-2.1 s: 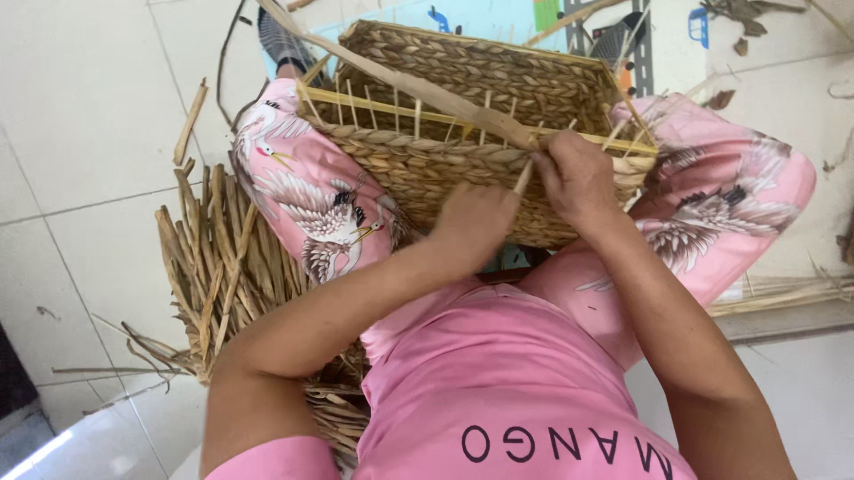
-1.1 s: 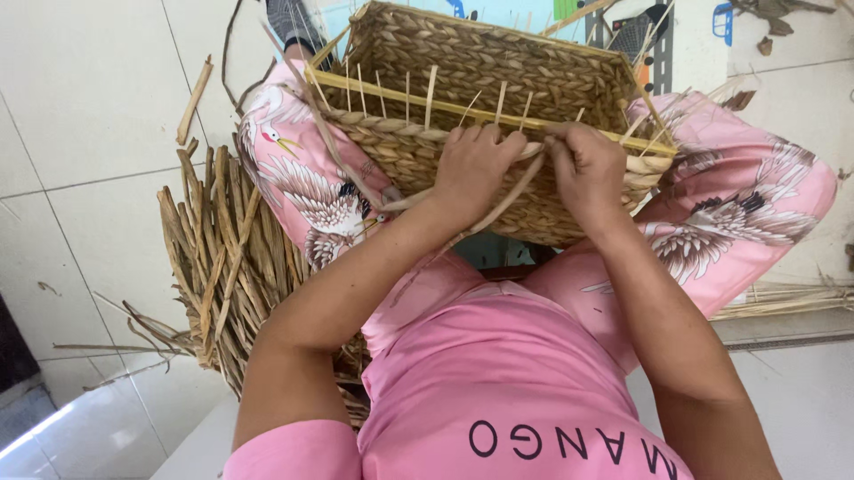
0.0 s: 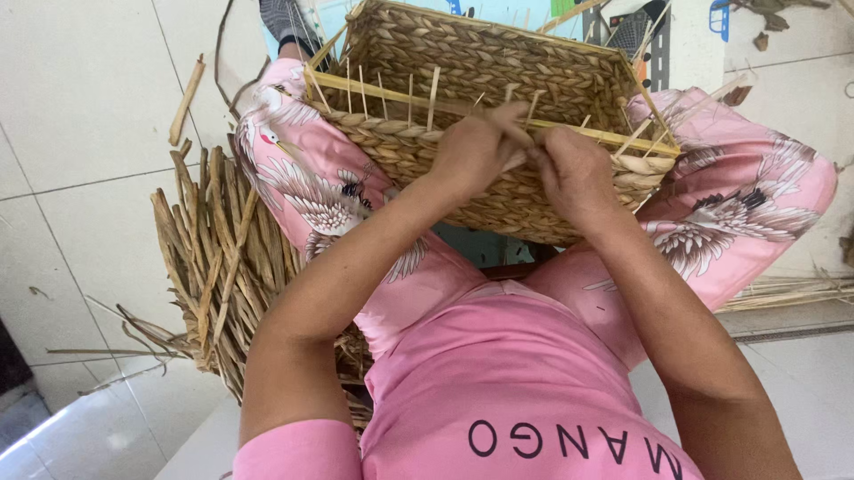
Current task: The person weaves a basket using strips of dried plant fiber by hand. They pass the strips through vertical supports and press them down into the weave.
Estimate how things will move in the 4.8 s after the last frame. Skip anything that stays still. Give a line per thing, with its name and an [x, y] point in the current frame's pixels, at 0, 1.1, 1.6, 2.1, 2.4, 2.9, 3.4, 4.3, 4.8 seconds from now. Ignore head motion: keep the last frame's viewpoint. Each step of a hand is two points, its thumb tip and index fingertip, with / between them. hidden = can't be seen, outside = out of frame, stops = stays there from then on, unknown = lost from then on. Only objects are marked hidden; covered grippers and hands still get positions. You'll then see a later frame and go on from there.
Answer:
woven rectangular basket: [491, 120] [510, 126] [529, 111] [536, 117] [535, 122] [544, 122] [538, 119] [511, 140] [511, 140]
dried fiber strip: [496, 123] [480, 180] [504, 188] [536, 199] [536, 200] [528, 216] [519, 211] [493, 234] [493, 234]
dried fiber strip: hidden [437, 157] [447, 210] [447, 210] [447, 210] [447, 210] [447, 210] [447, 210] hidden
long dried fiber strip: hidden hidden hidden hidden hidden hidden [215, 229] [288, 195] [460, 186]
left hand: [518, 135]/[520, 111] [349, 110]/[336, 85] [359, 125]/[346, 88] [388, 156]/[366, 112] [388, 135]/[362, 94] [249, 225]/[241, 218] [228, 253]/[235, 251] [292, 244]/[284, 230] [296, 302]/[300, 298]
right hand: [533, 148]/[539, 142] [559, 99]/[561, 91] [593, 121]/[594, 114] [624, 107]/[623, 112] [630, 115]/[634, 108] [638, 123]/[642, 116] [666, 119]/[666, 97] [582, 153]/[576, 137] [587, 142]/[585, 131]

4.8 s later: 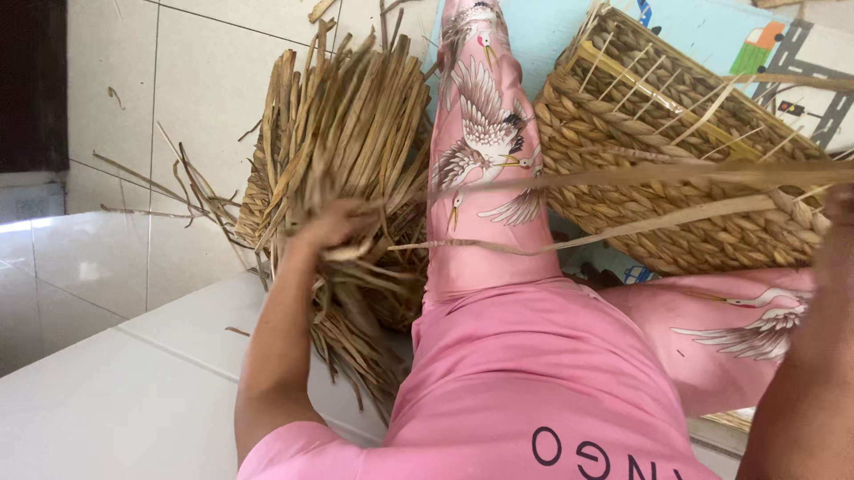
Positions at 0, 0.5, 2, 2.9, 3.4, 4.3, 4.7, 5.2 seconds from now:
woven rectangular basket: [683, 149] [683, 149] [688, 159] [702, 163] [691, 163] [685, 162] [687, 162] [693, 155]
dried fiber strip: [607, 235] [607, 235] [707, 204] [692, 115] hidden hidden hidden hidden
long dried fiber strip: [614, 176] [594, 149] [546, 127] [586, 129] [581, 61] [511, 112] [516, 101] [637, 38]
left hand: [370, 222]/[372, 221] [326, 129]/[320, 89] [721, 202]/[718, 182] [717, 197]/[746, 177] [710, 193]/[719, 178] [668, 175]/[670, 160] [652, 162]/[657, 152] [594, 236]/[605, 229]

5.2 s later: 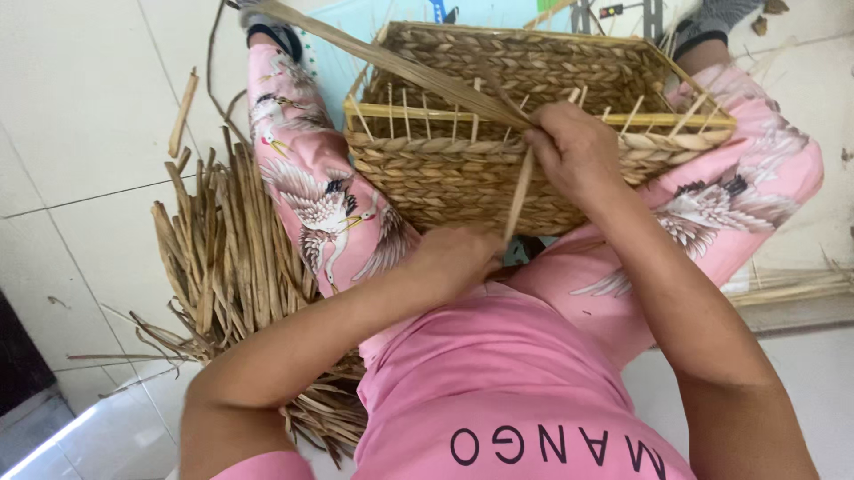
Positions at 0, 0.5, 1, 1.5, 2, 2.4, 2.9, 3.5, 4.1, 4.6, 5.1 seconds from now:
woven rectangular basket: [527, 123] [523, 113] [524, 102] [519, 117] [529, 102] [526, 100] [527, 99] [533, 96] [543, 107] [533, 112] [528, 125]
long dried fiber strip: [400, 67] [449, 64] [521, 53] [498, 45] [380, 148] [489, 121] [427, 113] [440, 99] [341, 40] [367, 54] [533, 147]
left hand: [481, 237]/[489, 225] [526, 144]/[528, 134] [532, 135]/[531, 120] [507, 159]/[516, 149] [491, 139]/[491, 134] [470, 111]/[459, 110] [373, 72]/[362, 58] [451, 61]/[439, 16] [486, 141]/[491, 142] [514, 96]/[504, 76] [508, 188]/[507, 171]
right hand: [529, 132]/[533, 124] [530, 158]/[549, 122] [523, 163]/[531, 142] [513, 163]/[520, 143] [508, 179]/[515, 154] [510, 175]/[520, 163] [553, 178]/[570, 152] [540, 144]/[544, 138] [526, 134]/[519, 117] [517, 161]/[518, 147] [548, 173]/[552, 161]

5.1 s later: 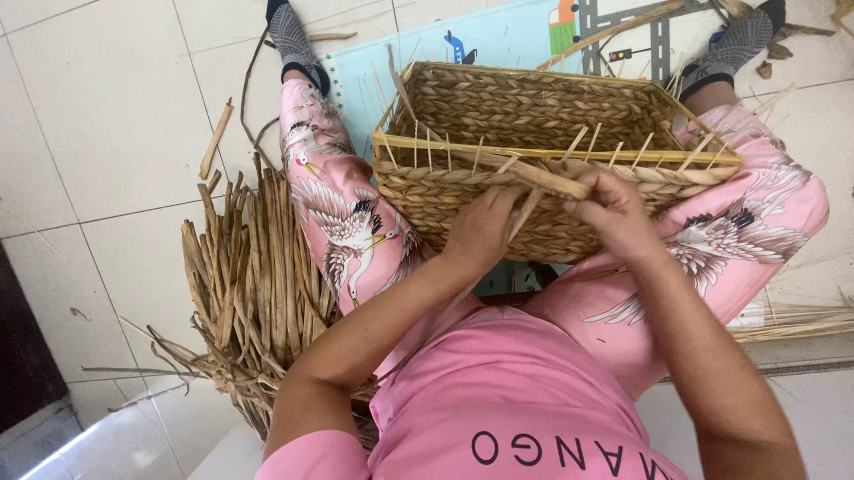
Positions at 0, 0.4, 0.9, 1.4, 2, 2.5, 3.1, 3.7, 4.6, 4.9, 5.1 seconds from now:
long dried fiber strip: [547, 179] [544, 184] [519, 205] [442, 188] [348, 318] [436, 203] [367, 207] [412, 113] [385, 129] [388, 216] [358, 207]
left hand: [521, 217]/[521, 200] [517, 196]/[514, 176] [494, 158]/[502, 153] [514, 196]/[502, 167] [483, 250]/[487, 236] [504, 264]/[502, 252] [501, 161]/[489, 154] [500, 210]/[512, 185] [511, 156]/[507, 147] [479, 181]/[481, 166] [482, 188]/[481, 181]
right hand: [562, 204]/[566, 192] [551, 231]/[564, 209] [511, 296]/[485, 226] [432, 293]/[431, 255] [408, 420]/[374, 375] [555, 128]/[548, 117] [550, 139]/[545, 128] [528, 160]/[536, 152] [530, 158]/[533, 150] [535, 149]/[540, 149] [534, 145]/[535, 147]

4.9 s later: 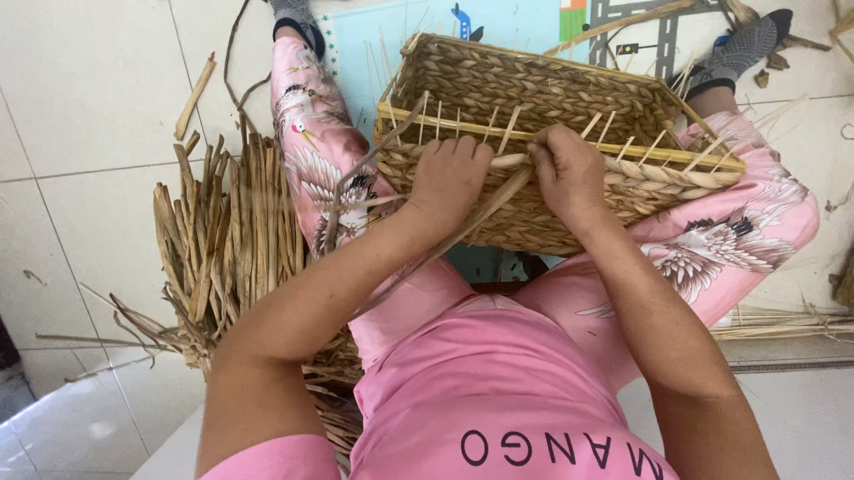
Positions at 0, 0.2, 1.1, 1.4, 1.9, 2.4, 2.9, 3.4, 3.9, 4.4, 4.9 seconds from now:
long dried fiber strip: [380, 201] [352, 191] [336, 173] [356, 172] [277, 230] [299, 214] [313, 204] [288, 212] [230, 275] [331, 304] [301, 331]
left hand: [476, 173]/[479, 158] [480, 181]/[479, 173] [480, 164]/[480, 152] [489, 159]/[496, 141] [501, 182]/[496, 162] [495, 166]/[480, 155] [479, 159]/[478, 138] [482, 160]/[482, 147] [477, 157]/[473, 141] [402, 257]/[400, 250] [274, 233]/[265, 232]
right hand: [535, 146]/[540, 146] [534, 142]/[535, 143] [506, 161]/[503, 145] [513, 162]/[520, 149] [508, 164]/[509, 157] [516, 145]/[514, 139] [519, 138]/[524, 136] [497, 148]/[505, 143] [500, 154]/[495, 146] [533, 135]/[530, 141] [558, 141]/[566, 119]

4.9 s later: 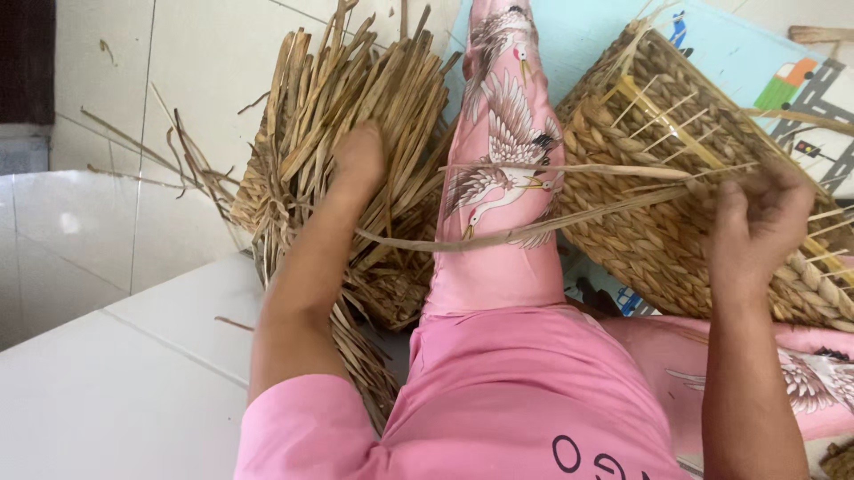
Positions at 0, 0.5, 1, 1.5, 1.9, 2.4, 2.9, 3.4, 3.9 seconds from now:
woven rectangular basket: [707, 187] [710, 190] [710, 190] [710, 190] [710, 190] [728, 192] [725, 193] [733, 195] [726, 188]
long dried fiber strip: [380, 100] [668, 172] [636, 188] [543, 83] [520, 123] [493, 115] [509, 116] [488, 109] [504, 120]
left hand: [380, 139]/[371, 133] [508, 196]/[528, 174] [348, 183]/[357, 174] [159, 51]/[144, 25] [703, 182]/[732, 144] [655, 175]/[661, 166] [649, 185]/[649, 171] [642, 141]/[644, 141] [657, 163]/[671, 146]
right hand: [733, 191]/[758, 174] [807, 160]/[822, 136] [797, 182]/[811, 165] [774, 175]/[784, 162] [748, 184]/[770, 171] [672, 194]/[682, 187] [687, 165]/[691, 166] [702, 163]/[707, 164] [667, 161]/[680, 156]

